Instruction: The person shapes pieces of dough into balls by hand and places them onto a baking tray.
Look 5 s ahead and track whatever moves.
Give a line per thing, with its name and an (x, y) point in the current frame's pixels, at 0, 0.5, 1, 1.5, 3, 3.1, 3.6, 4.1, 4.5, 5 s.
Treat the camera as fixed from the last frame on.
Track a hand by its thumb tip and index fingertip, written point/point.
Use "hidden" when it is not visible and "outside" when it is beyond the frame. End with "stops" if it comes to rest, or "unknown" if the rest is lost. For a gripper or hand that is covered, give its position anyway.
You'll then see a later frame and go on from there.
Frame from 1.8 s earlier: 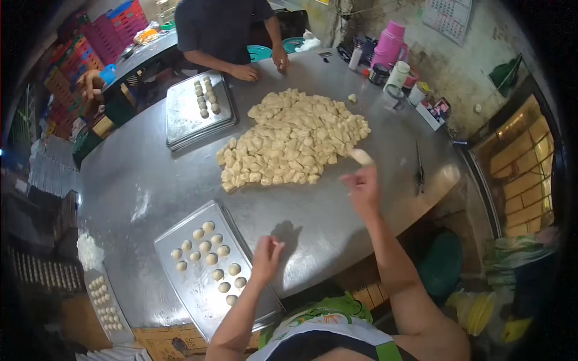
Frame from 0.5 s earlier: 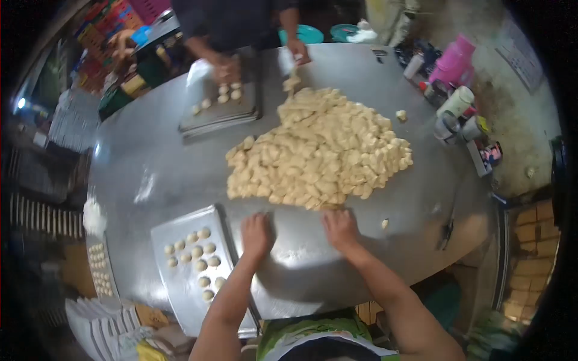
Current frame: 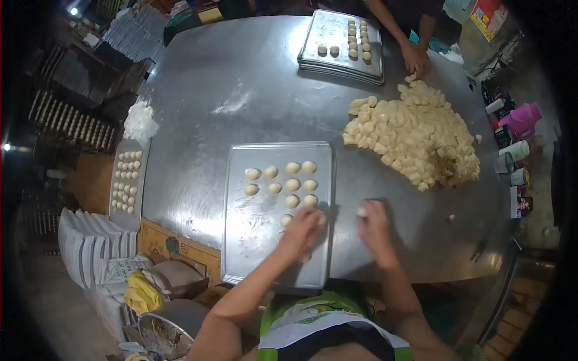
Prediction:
dough ball: (320, 219) (253, 205) (258, 198) stops
dough ball: (363, 212) (271, 191) stops
dough ball: hidden hidden hidden (381, 110) (386, 184) (386, 197) (260, 238) (261, 214) stops
dough ball: hidden hidden (398, 130) (400, 263) (430, 199) (425, 207) (303, 232) (271, 220) stops
dough ball: hidden hidden hidden hidden hidden hidden hidden hidden (419, 164) (378, 245)
dough ball: hidden hidden hidden hidden hidden hidden hidden hidden (418, 156) (412, 283)
left hand: (317, 231)/(319, 218) (252, 214)/(249, 203) (287, 216)/(277, 199) (385, 126)/(385, 112) (391, 183)/(389, 183) (392, 197)/(390, 197) (266, 236)/(265, 228) (261, 228)/(249, 213) (402, 171)/(407, 161) (370, 234)/(369, 232)
right hand: (360, 217)/(363, 205) (270, 195)/(272, 187) (388, 128)/(390, 125) (396, 268)/(402, 259) (426, 192)/(428, 189) (421, 199)/(424, 198) (305, 237)/(304, 228) (363, 223)/(367, 219) (415, 160)/(417, 155) (414, 272)/(419, 269)

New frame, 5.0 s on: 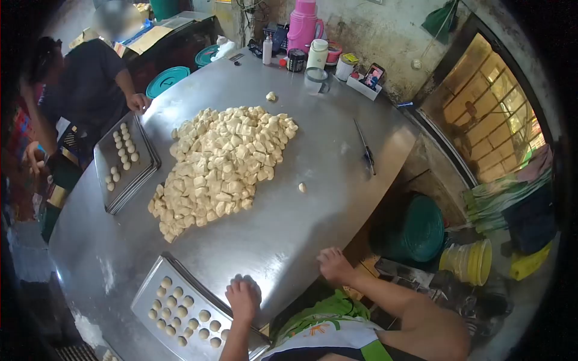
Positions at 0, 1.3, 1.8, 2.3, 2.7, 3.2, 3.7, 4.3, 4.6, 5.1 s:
dough ball: (242, 292) (228, 239) (198, 355) (189, 347) stops
dough ball: (331, 263) (271, 209) (208, 336) (197, 340) stops
dough ball: hidden hidden hidden hidden (195, 211) (236, 291) (226, 276) (210, 242) (202, 283) outside
dough ball: hidden hidden hidden hidden (212, 196) (313, 261) (295, 234) (248, 201) (242, 244) outside
left hand: (244, 281)/(243, 280) (233, 229)/(230, 229) (200, 352)/(191, 349) (193, 345)/(181, 343) (219, 210)/(217, 202) (248, 283)/(243, 277) (235, 269)/(232, 261) (221, 241)/(216, 238) (228, 267)/(224, 259) (207, 357)/(199, 354)
right hand: (318, 257)/(319, 252) (261, 212)/(261, 207) (210, 340)/(202, 337) (219, 266)/(212, 263) (237, 199)/(233, 194) (307, 261)/(307, 253) (282, 240)/(280, 233) (247, 210)/(246, 206) (263, 234)/(258, 227) (212, 356)/(205, 354)

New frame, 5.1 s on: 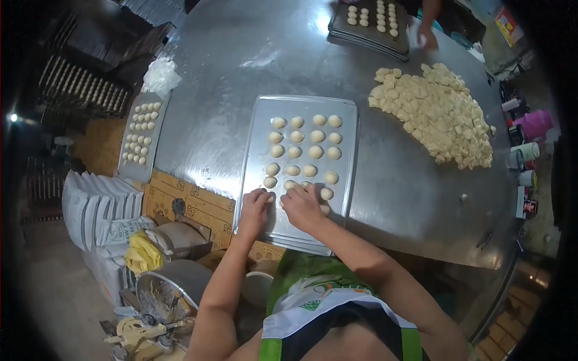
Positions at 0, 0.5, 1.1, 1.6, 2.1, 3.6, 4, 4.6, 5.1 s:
metal baking tray: (300, 168) (299, 165) (220, 150) (192, 134) (233, 108) stops
dough ball: (277, 151) (280, 150) (198, 136) (174, 124) (194, 117) stops
dough ball: (296, 136) (299, 136) (216, 121) (188, 115) (208, 109) stops
dough ball: (272, 169) (276, 169) (195, 151) (171, 138) (189, 131) stops
dough ball: (292, 170) (296, 169) (210, 150) (181, 139) (201, 134) stops
dough ball: (270, 182) (274, 182) (195, 162) (168, 149) (184, 142) stops
dough ball: (290, 185) (295, 185) (210, 163) (178, 150) (195, 147) stops
dough ball: (268, 198) (269, 200) (187, 176) (165, 159) (180, 155) stops
dough ball: (284, 202) (291, 203) (204, 178) (175, 162) (188, 159) stops
dough ball: hidden hidden hidden hidden hidden (396, 156) (389, 157) (376, 170) (374, 160)
dough ball: hidden hidden hidden hidden (446, 149) (447, 185) (447, 199) (436, 207) (439, 201)
left hand: (268, 205)/(268, 196) (242, 211)/(240, 209) (206, 211)/(210, 210) (198, 175)/(186, 174) (278, 146)/(260, 131) (410, 156)/(412, 152) (402, 157)/(402, 153) (391, 169)/(392, 166) (387, 160)/(389, 158)
right hand: (287, 211)/(284, 204) (348, 219)/(350, 217) (267, 202)/(269, 188) (364, 219)/(368, 219) (445, 144)/(446, 146) (442, 173)/(444, 168) (443, 192)/(445, 186) (431, 198)/(435, 190) (430, 197)/(432, 190)

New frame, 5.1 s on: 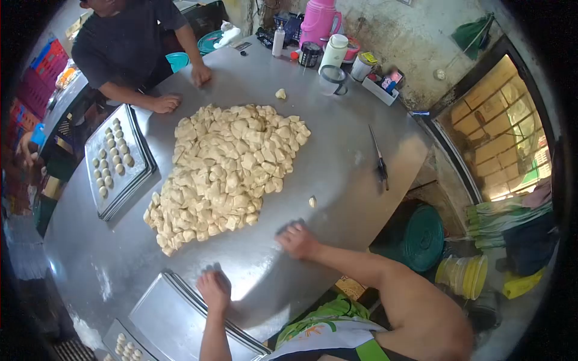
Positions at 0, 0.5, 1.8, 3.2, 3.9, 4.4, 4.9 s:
dough ball: (213, 286) (207, 273) (162, 309) stops
dough ball: (294, 239) (270, 230) (168, 302) stops
dough ball: hidden hidden hidden (247, 312) (225, 268) (214, 256) (192, 315)
dough ball: hidden hidden (192, 236) (318, 273) (303, 230) (288, 216) (222, 290)
left hand: (220, 276)/(219, 273) (210, 260)/(207, 257) (152, 326)/(144, 329) (255, 300)/(250, 298) (231, 259)/(228, 256) (219, 246)/(218, 245) (197, 319)/(188, 313)
right hand: (282, 248)/(277, 241) (256, 231)/(256, 227) (191, 243)/(189, 235) (306, 270)/(308, 266) (290, 228)/(288, 223) (275, 212)/(277, 209) (227, 292)/(219, 286)

